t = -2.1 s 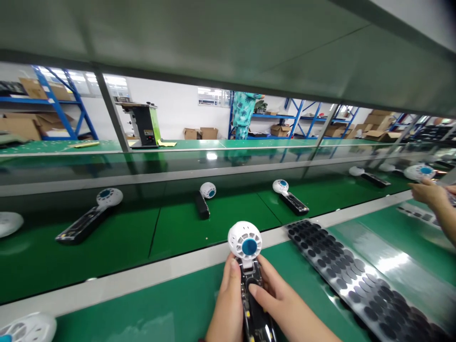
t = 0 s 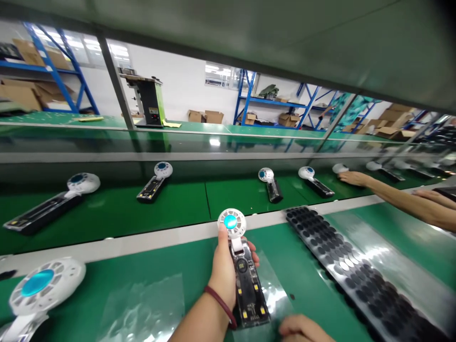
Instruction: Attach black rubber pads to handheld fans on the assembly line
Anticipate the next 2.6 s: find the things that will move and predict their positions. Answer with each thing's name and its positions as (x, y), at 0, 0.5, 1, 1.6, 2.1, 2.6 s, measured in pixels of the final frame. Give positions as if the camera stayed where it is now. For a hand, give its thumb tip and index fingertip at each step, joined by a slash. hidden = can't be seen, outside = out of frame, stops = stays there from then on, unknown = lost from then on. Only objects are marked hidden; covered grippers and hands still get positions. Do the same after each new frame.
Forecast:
left hand: (224, 226)/(246, 241) (231, 226)/(252, 246) (232, 228)/(253, 249) (236, 227)/(253, 238) stops

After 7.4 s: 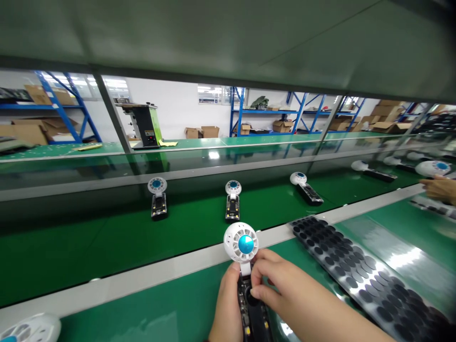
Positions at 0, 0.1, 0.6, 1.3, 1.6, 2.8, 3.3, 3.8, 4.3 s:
handheld fan with white head and black handle: (249, 283) (248, 283) (249, 281) (248, 281) (248, 280) (256, 199) stops
handheld fan with white head and black handle: (233, 200) (233, 200) (233, 200) (233, 200) (233, 200) (273, 188) (254, 277) (250, 278) (248, 284)
left hand: (237, 261)/(245, 260) (237, 260)/(244, 260) (236, 259)/(249, 260) (236, 259)/(249, 261) (237, 258)/(251, 265) (227, 248)/(239, 250) (247, 260)/(252, 255) (247, 259)/(244, 252) (245, 260)/(245, 256)
right hand: (259, 292)/(259, 296) (259, 291)/(258, 295) (259, 290)/(260, 294) (260, 291)/(255, 294) (257, 294)/(248, 268) (270, 191)/(273, 187) (281, 340)/(263, 285) unknown

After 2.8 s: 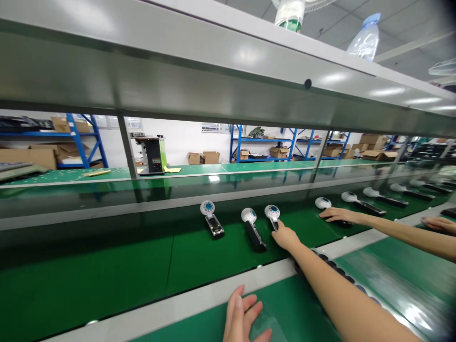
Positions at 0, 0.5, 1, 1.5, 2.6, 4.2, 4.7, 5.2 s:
handheld fan with white head and black handle: (274, 219) (257, 318) (254, 320) (252, 326) (253, 325) hidden (241, 228) (241, 228)
handheld fan with white head and black handle: (212, 219) (212, 219) (212, 219) (212, 219) (212, 219) (212, 219) (275, 203) (265, 217)
left hand: (230, 286)/(242, 287) (251, 299)/(255, 294) (251, 298)/(247, 290) (248, 299)/(249, 295) (246, 297)/(252, 291) unknown
right hand: (271, 221)/(274, 217) outside/(268, 330) unknown

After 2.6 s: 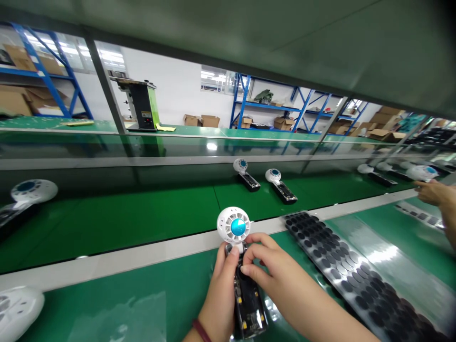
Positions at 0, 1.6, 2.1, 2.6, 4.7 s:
handheld fan with white head and black handle: (242, 269) hidden (236, 185) stops
handheld fan with white head and black handle: (246, 174) (246, 174) (266, 173) (265, 180) hidden

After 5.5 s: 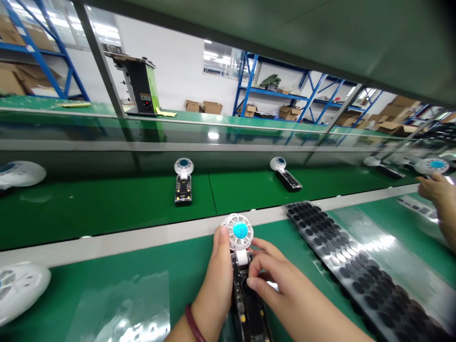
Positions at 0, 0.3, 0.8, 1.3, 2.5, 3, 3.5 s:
handheld fan with white head and black handle: (244, 276) (244, 274) (244, 274) (244, 273) (265, 258) (247, 244) (230, 231)
round black rubber pad: (249, 281) (248, 281) (247, 282) (249, 285) (278, 277) hidden hidden
right hand: (253, 279)/(255, 287) (254, 279)/(254, 287) (251, 279)/(250, 257) (252, 288)/(245, 252) unknown

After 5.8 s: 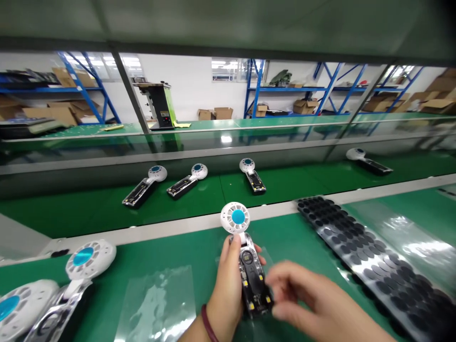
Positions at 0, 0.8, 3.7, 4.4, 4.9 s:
handheld fan with white head and black handle: (246, 258) (245, 253) (310, 174) stops
handheld fan with white head and black handle: (188, 181) (188, 181) (251, 174) (249, 263) (250, 267)
left hand: (238, 237)/(248, 246) (239, 236)/(242, 237) (231, 234)/(241, 232) (239, 236)/(255, 238) (238, 236)/(254, 243)
right hand: (271, 292)/(265, 284) (256, 256)/(254, 251) (244, 184)/(239, 176) outside unknown

